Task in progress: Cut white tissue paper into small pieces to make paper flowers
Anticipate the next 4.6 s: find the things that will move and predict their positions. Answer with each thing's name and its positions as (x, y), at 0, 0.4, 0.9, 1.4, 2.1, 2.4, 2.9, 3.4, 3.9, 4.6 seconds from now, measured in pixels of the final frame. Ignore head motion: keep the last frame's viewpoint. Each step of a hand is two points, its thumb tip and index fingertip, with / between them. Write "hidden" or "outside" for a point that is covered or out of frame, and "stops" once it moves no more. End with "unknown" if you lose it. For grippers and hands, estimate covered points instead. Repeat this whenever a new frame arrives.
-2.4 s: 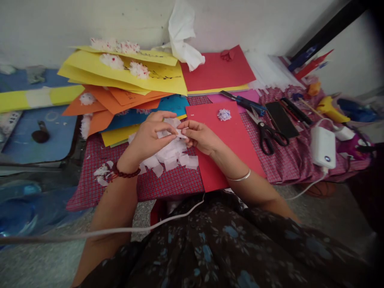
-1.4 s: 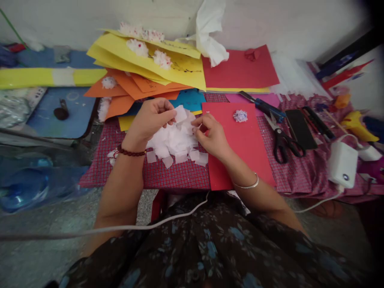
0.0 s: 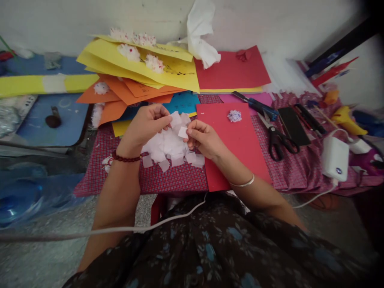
small stack of white tissue squares: (176, 120) (179, 122) (179, 124) (178, 125) (178, 125) (179, 124) (175, 123) (174, 122) (188, 125) (185, 124)
left hand: (172, 119)/(169, 122) (179, 116)/(172, 133) (174, 116)/(169, 126) (168, 110)/(164, 122) (167, 108)/(162, 120) (176, 120)/(170, 127) (173, 121)/(164, 125) (168, 112)/(157, 119) (174, 129)/(171, 121) (175, 134)/(172, 133)
right hand: (185, 129)/(189, 132) (183, 135)/(184, 128) (160, 159)/(157, 158) (180, 134)/(183, 135) (175, 130)/(179, 129) (180, 126)/(182, 127) (179, 122)/(183, 127) (182, 117)/(183, 123) (192, 110)/(192, 122) (187, 118)/(186, 123)

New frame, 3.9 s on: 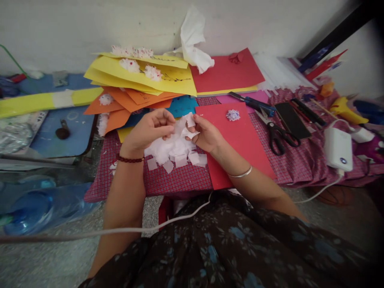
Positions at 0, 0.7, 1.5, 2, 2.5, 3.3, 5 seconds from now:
small stack of white tissue squares: (188, 126) (185, 126) (186, 122) (185, 122) (171, 124) (167, 122) hidden
left hand: (175, 130)/(172, 124) (176, 136)/(174, 135) (183, 136)/(177, 136) (178, 133)/(173, 132) (172, 127)/(164, 124) (170, 124)/(160, 121) (196, 132)/(192, 136)
right hand: (191, 112)/(192, 123) (187, 119)/(186, 125) (184, 132)/(183, 121) (185, 122)/(184, 124) (180, 136)/(180, 132) (184, 133)/(187, 134) (232, 171)/(226, 170)

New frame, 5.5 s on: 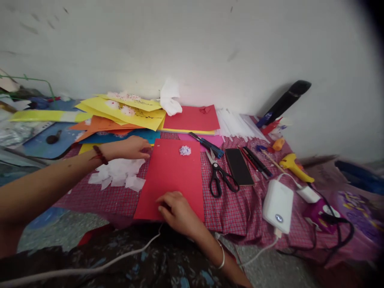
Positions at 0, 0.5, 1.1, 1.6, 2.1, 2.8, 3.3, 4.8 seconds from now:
large white tissue sheet: (170, 98) (170, 98) (172, 95) (180, 73) (181, 93) (182, 127) (183, 120) (150, 108)
palm-sized white tissue piece: hidden hidden hidden hidden hidden hidden (213, 137) (170, 165)
right hand: (159, 208)/(155, 204) (161, 208)/(156, 205) (161, 214)/(156, 208) (164, 206)/(157, 202) (162, 201)/(156, 198) (206, 116)/(202, 117) (215, 127)/(201, 142) (177, 147)/(172, 148)

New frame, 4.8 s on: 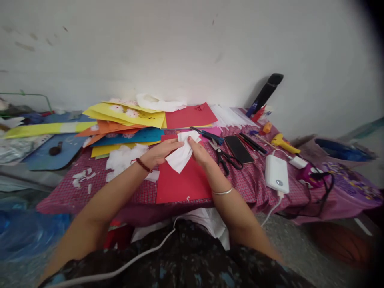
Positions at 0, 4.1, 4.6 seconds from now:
left hand: (188, 142)/(187, 145) (230, 145)/(229, 127) (226, 122)/(220, 111)
right hand: (186, 136)/(180, 138) (213, 126)/(197, 122) unknown

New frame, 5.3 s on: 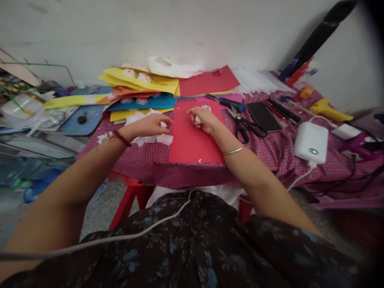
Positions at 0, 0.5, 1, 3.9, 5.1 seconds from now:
left hand: (168, 130)/(173, 127) (155, 127)/(162, 126) (178, 100)/(172, 90) (205, 112)/(208, 100) (203, 116)/(206, 115)
right hand: (189, 110)/(189, 113) (192, 111)/(191, 112) (201, 103)/(197, 107) (194, 109)/(186, 114) (200, 115)/(198, 110)

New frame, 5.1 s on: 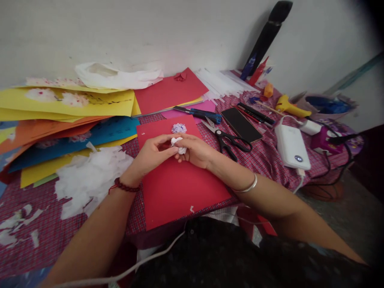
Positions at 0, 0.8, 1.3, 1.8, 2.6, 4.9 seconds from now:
left hand: (179, 148)/(181, 142) (187, 149)/(185, 124) (170, 143)/(169, 116) unknown
right hand: (174, 145)/(170, 139) (172, 126)/(164, 129) (158, 143)/(148, 144) (166, 145)/(159, 139) (176, 134)/(171, 127) (156, 143)/(148, 140)

